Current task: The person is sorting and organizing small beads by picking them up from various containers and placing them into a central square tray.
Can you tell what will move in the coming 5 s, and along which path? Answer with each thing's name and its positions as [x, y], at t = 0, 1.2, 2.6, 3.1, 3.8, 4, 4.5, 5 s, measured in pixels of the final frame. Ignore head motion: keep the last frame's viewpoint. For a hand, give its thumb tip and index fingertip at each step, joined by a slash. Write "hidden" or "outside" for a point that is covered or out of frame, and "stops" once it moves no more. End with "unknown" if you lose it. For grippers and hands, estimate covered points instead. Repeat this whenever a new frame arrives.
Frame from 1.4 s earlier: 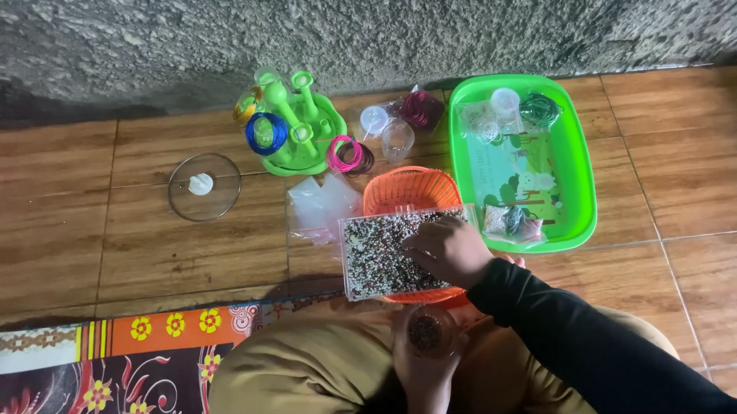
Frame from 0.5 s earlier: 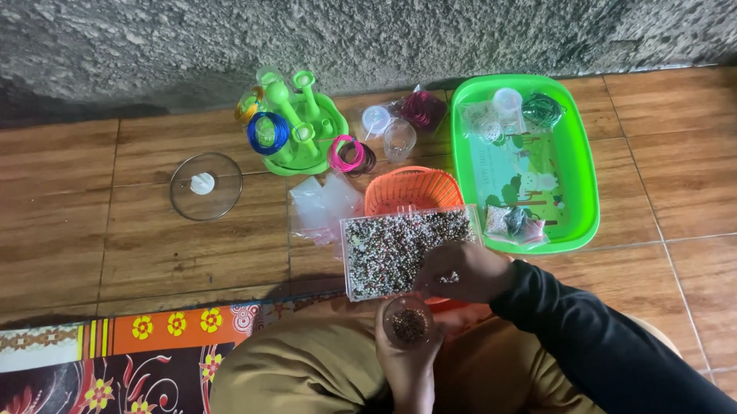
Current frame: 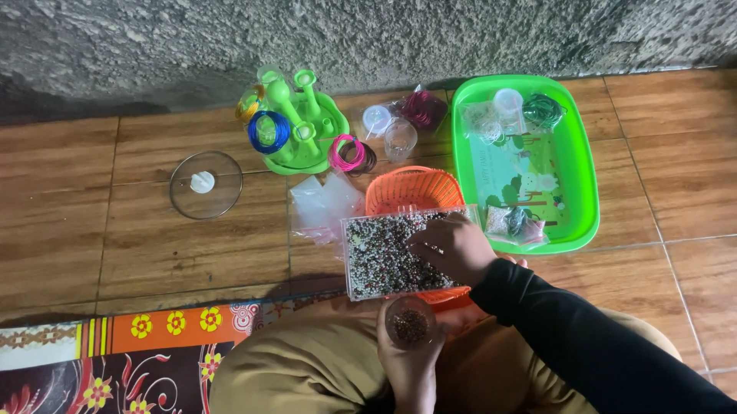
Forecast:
small clear cup of gold beads: [409, 323] outside outside [525, 413] [358, 294] [357, 286] [350, 281] [343, 281]
metal tweezers: hidden hidden hidden outside [575, 219] [493, 215] hidden hidden
left hand: [445, 332]/[403, 298] outside/[473, 398] outside outside/[498, 349] [399, 306]/[350, 263] [395, 292]/[348, 259] [385, 282]/[343, 257] [375, 283]/[335, 262]
right hand: [414, 248]/[413, 244] outside unknown

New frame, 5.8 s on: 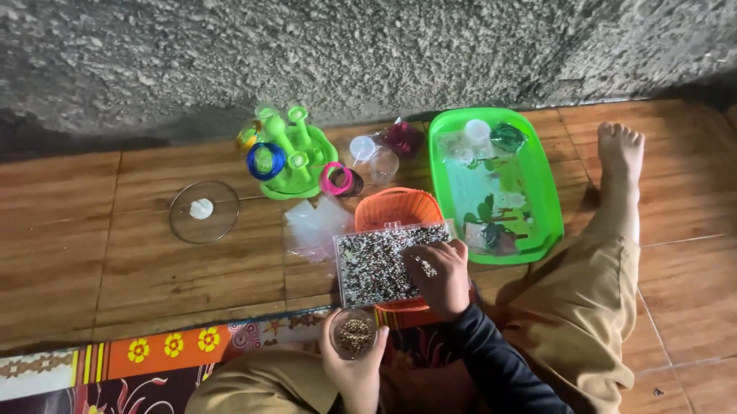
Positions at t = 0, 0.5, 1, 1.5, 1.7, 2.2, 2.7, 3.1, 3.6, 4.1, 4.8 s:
small clear cup of gold beads: [354, 334] [353, 329] [354, 331] [361, 333] [361, 334] [360, 337] [360, 338] [360, 337] [362, 335] [362, 338] [372, 334]
left hand: [383, 333]/[340, 312] [384, 329]/[341, 308] [386, 330]/[343, 309] [388, 329]/[357, 309] [391, 337]/[351, 314] [389, 339]/[348, 316] [391, 337]/[349, 317] [392, 337]/[350, 317] [392, 337]/[351, 316] [392, 337]/[351, 317] [397, 336]/[368, 311]
right hand: [406, 263]/[404, 256] [396, 257]/[394, 248] [395, 254]/[394, 249] [404, 325]/[400, 320] [400, 296]/[395, 283] [387, 282]/[383, 274] [386, 280]/[383, 273] [405, 282]/[403, 273] [411, 277]/[409, 271] [411, 287]/[408, 280] [411, 300]/[408, 289]

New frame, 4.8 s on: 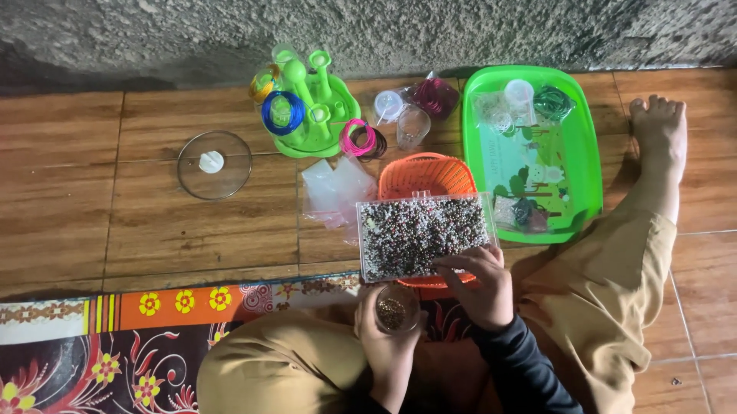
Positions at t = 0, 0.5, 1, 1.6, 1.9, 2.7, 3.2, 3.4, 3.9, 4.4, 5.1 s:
metal tweezers: [443, 267] [441, 262] [443, 263] [441, 249] [436, 258] [432, 267] [433, 289] [456, 268] [453, 252] [438, 249] [485, 240]
right hand: [439, 276]/[438, 266] [436, 270]/[436, 261] [435, 273]/[435, 265] [435, 256]/[435, 245] [435, 263]/[432, 257] [426, 269]/[423, 265] [435, 299]/[431, 291] [451, 284]/[448, 274] [449, 261]/[448, 250] [434, 256]/[432, 246] [484, 251]/[482, 239]

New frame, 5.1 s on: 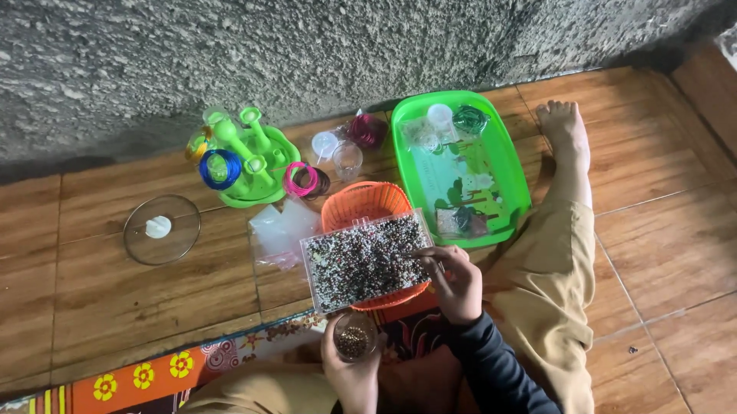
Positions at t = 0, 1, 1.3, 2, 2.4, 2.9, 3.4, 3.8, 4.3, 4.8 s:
small clear cup of gold beads: [355, 337] [352, 338] [357, 339] [357, 349] [349, 346] [389, 335] [407, 349] [418, 403] [413, 406] [412, 401]
clear rectangular tray of mixed beads: [368, 262] [368, 262] [368, 262] [368, 262] [368, 262] [372, 258] [388, 275] [405, 320] [393, 302] [393, 302]
orange plastic basket: [372, 239] [372, 239] [372, 239] [372, 239] [372, 239] [373, 235] [389, 252] [405, 293] [397, 277] [397, 277]
metal tweezers: [419, 255] [430, 258] [409, 285] [438, 249] [385, 276] [456, 223] [458, 240] [454, 279] [451, 291] [457, 307]
left hand: [385, 342]/[346, 316] [383, 342]/[344, 317] [385, 339]/[351, 316] [387, 342]/[344, 322] [379, 342]/[335, 325] [411, 349]/[384, 314] [421, 372]/[409, 328] outside/[420, 376] outside/[410, 374] [439, 413]/[406, 373]
right hand: [421, 265]/[416, 255] [434, 264]/[432, 258] [418, 290]/[418, 286] [436, 255]/[438, 248] [384, 281]/[380, 273] [469, 235]/[465, 233] [471, 252]/[462, 244] [473, 287]/[475, 286] [460, 301]/[457, 292] [462, 315]/[447, 307]

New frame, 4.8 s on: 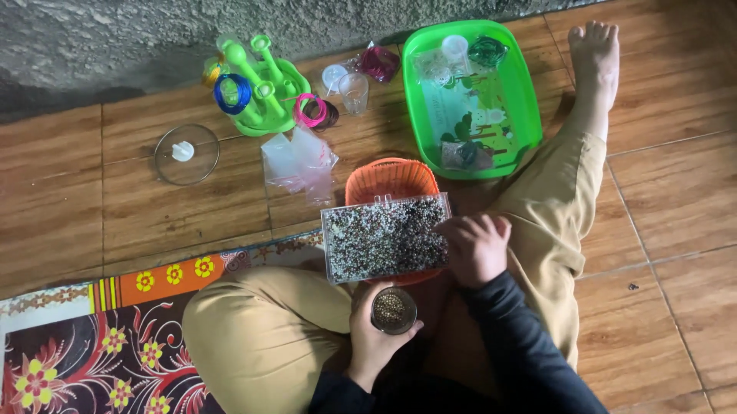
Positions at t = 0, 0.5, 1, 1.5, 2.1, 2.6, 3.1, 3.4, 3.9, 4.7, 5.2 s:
small clear cup of gold beads: [393, 310] [401, 301] [395, 290] [410, 306] [360, 300] [362, 296] [361, 293] [360, 293] [359, 292] stops
metal tweezers: [443, 230] [441, 230] [438, 229] [400, 229] [384, 222] [372, 220] [371, 221] [371, 221] [374, 220] [393, 231] [387, 238]
left hand: [418, 324]/[389, 286] [422, 314]/[402, 275] [425, 307]/[394, 266] [435, 325]/[413, 282] [393, 305]/[358, 273] [383, 299]/[350, 272] [383, 300]/[350, 270] [382, 301]/[349, 270] [382, 298]/[349, 268] stops
right hand: [448, 238]/[434, 230] [418, 225]/[420, 222] [442, 234]/[437, 226] [399, 230]/[399, 226] [377, 228]/[380, 222] [370, 224]/[370, 220] [368, 225]/[368, 221] [368, 224]/[366, 220] [369, 224]/[369, 220] [390, 239]/[389, 231] [388, 246]/[385, 239]

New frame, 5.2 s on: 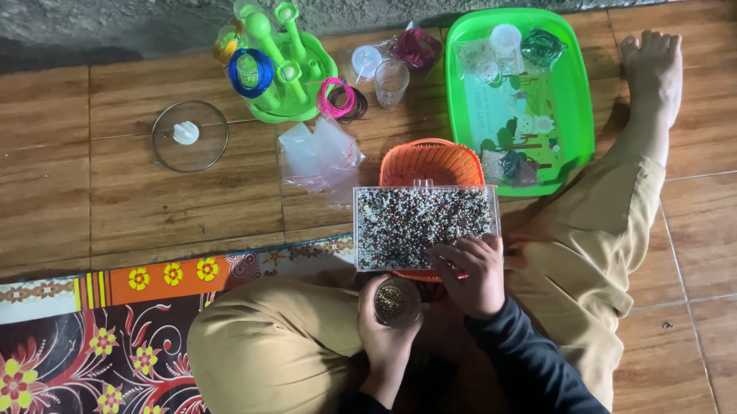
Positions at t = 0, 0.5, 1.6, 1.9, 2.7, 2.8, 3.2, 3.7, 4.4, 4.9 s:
metal tweezers: [434, 252] [444, 246] [440, 242] [436, 244] [440, 248] [440, 246] [444, 245] [452, 245] [443, 238] [437, 237]
right hand: [435, 260]/[432, 253] [442, 255]/[442, 246] [435, 250]/[436, 244] [433, 249]/[432, 244] [437, 255]/[436, 249] [437, 253]/[437, 246] [441, 253]/[442, 246] [446, 256]/[447, 249] [437, 242]/[440, 236] [434, 241]/[435, 237]

